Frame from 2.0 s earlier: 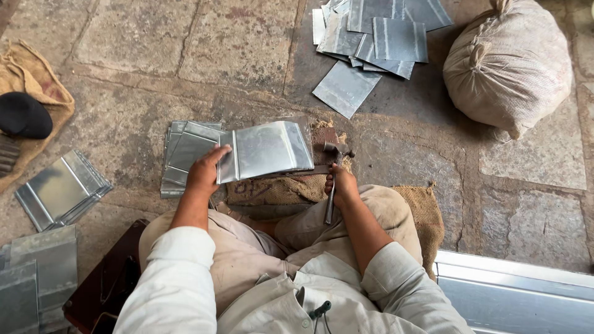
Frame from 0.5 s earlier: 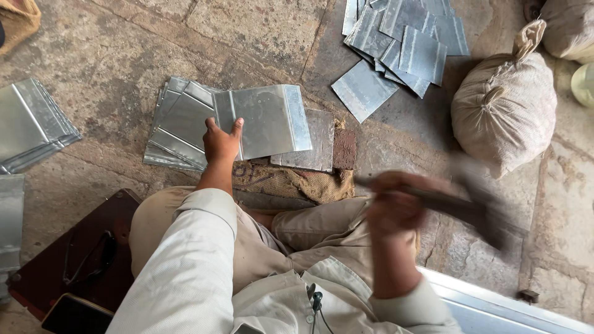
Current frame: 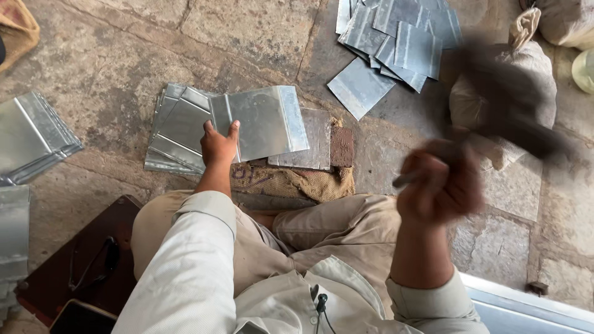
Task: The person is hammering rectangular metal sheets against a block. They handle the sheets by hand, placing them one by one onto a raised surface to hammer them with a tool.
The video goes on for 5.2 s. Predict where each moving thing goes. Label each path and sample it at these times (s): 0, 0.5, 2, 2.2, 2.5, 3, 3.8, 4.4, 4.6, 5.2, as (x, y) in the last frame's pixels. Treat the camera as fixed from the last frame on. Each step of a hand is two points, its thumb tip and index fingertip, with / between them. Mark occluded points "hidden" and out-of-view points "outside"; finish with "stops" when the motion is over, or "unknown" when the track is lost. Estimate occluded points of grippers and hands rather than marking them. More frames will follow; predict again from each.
hammer: (483, 125) (357, 119) (494, 171) (316, 160) (411, 112) (332, 146) (397, 121) (388, 122) (525, 187) (487, 129)
rectangular ridged metal sheet: (260, 123) (259, 122) (261, 127) (259, 126) (260, 130) (260, 131) (263, 140) stops
left hand: (239, 123)/(212, 123) (238, 123)/(212, 123) (240, 126)/(213, 122) (239, 125)/(211, 120) (238, 127)/(208, 121) (239, 129)/(210, 122) (246, 136)/(210, 122) stops
right hand: (435, 165)/(450, 145) (354, 157)/(350, 158) (429, 196)/(420, 171) (321, 181)/(322, 177) (398, 161)/(396, 143) (334, 166)/(331, 167) (394, 168)/(395, 152) (379, 161)/(377, 156) (464, 197)/(472, 178) (451, 179)/(450, 154)

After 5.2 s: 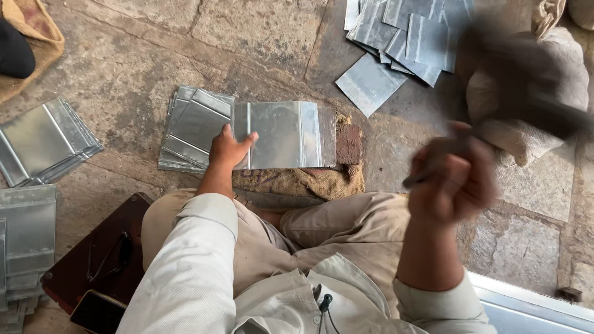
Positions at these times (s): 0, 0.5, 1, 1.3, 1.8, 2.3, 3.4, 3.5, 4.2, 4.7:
hammer: (492, 116) (353, 123) (314, 156) (437, 93) (334, 138) (365, 160) (501, 103) (527, 184) (523, 177) (461, 71)
right hand: (454, 168)/(453, 144) (353, 154)/(347, 151) (328, 172)/(328, 167) (429, 154)/(422, 133) (339, 164)/(335, 166) (344, 167)/(346, 166) (432, 149)/(437, 134) (444, 183)/(446, 171) (435, 179)/(437, 160) (427, 130)/(420, 117)

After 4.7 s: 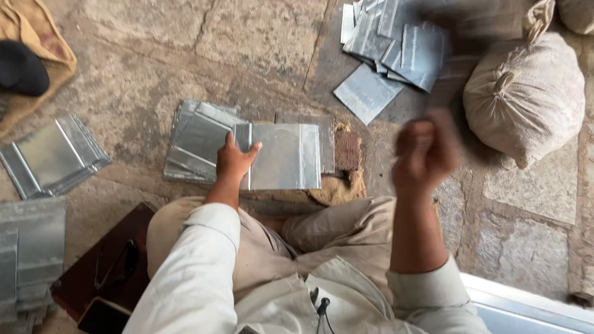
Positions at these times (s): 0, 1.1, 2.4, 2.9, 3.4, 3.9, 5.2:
hammer: (450, 74) (325, 146) (314, 146) (378, 118) (355, 86) (352, 98) (314, 150)
left hand: (261, 146)/(229, 132) (259, 145)/(226, 132) (258, 146)/(224, 133) (257, 148)/(225, 134) (256, 149)/(226, 135) (257, 145)/(225, 134) (249, 138)/(227, 138)
right hand: (422, 132)/(415, 121) (328, 164)/(328, 165) (324, 159)/(325, 159) (352, 144)/(353, 134) (348, 132)/(349, 130) (353, 140)/(357, 130) (323, 172)/(327, 166)

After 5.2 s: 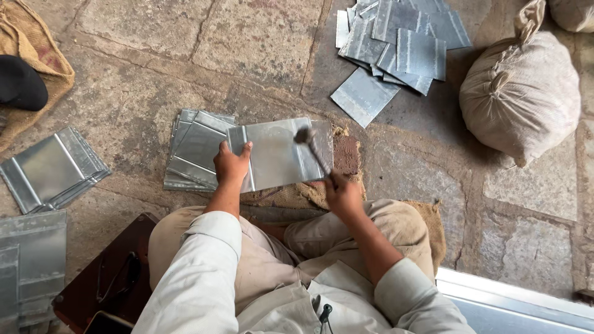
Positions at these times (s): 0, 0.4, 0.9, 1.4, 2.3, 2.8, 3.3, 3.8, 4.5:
hammer: (316, 155) (324, 152) (328, 152) (320, 159) (339, 152) (353, 164) (353, 165) (354, 161) (349, 163)
rectangular ridged metal sheet: (275, 154) (274, 155) (271, 152) (268, 148) (264, 146) (265, 143) (274, 146) (282, 149) (282, 153)
left hand: (252, 145)/(230, 145) (250, 145)/(228, 144) (248, 143)/(226, 145) (243, 141)/(224, 144) (234, 138)/(216, 141) (227, 135)/(218, 128) (313, 100)/(308, 77) (324, 126)/(311, 109) (246, 127)/(234, 123)
right hand: (325, 176)/(329, 170) (327, 177)/(329, 172) (333, 179)/(334, 172) (330, 184)/(331, 180) (340, 180)/(343, 169) (343, 182)/(346, 189) (341, 179)/(344, 185) (347, 174)/(345, 177) (341, 171)/(342, 174)

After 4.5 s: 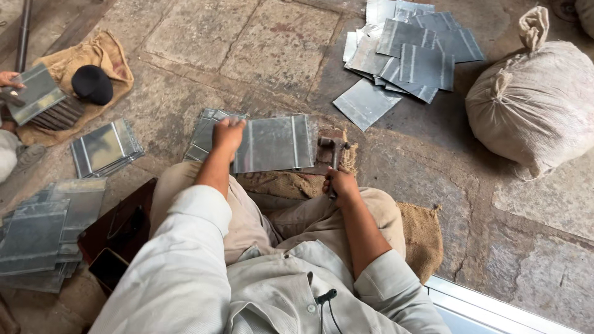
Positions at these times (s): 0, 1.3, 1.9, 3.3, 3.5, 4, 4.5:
hammer: (335, 160) (341, 154) (346, 158) (427, 183) (336, 165) (433, 192) (366, 119)
rectangular ridged metal sheet: (270, 144) (278, 140) (278, 140) (290, 138) (290, 137) (293, 138) (294, 135)
left hand: (243, 122)/(236, 120) (177, 262)/(173, 246) (164, 138)/(162, 131) (272, 135)/(257, 140) stops
right hand: (327, 167)/(328, 170) (334, 168)/(335, 165) (340, 170)/(340, 168) (365, 163)/(366, 159) (329, 189)/(332, 182) (368, 168)/(370, 167) (339, 157)/(341, 160)

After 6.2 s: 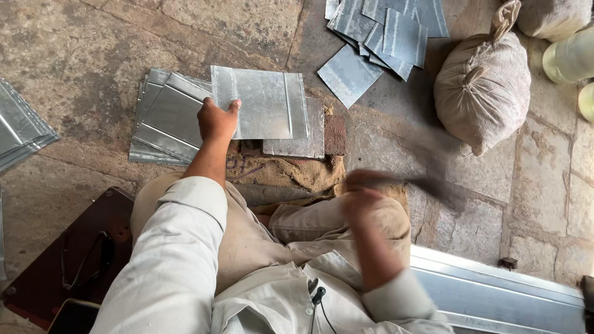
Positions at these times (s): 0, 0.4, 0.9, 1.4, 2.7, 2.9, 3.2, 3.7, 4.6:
hammer: (418, 181) (433, 115) (314, 136) (407, 182) (520, 166) (344, 144) (345, 105) (301, 139) (339, 109)
right hand: (363, 167)/(352, 175) (407, 149)/(391, 165) (323, 171)/(321, 179) (344, 175)/(338, 173) (424, 175)/(409, 161) (339, 169)/(335, 172) (348, 148)/(340, 159) (315, 163)/(316, 174) (339, 151)/(329, 164)

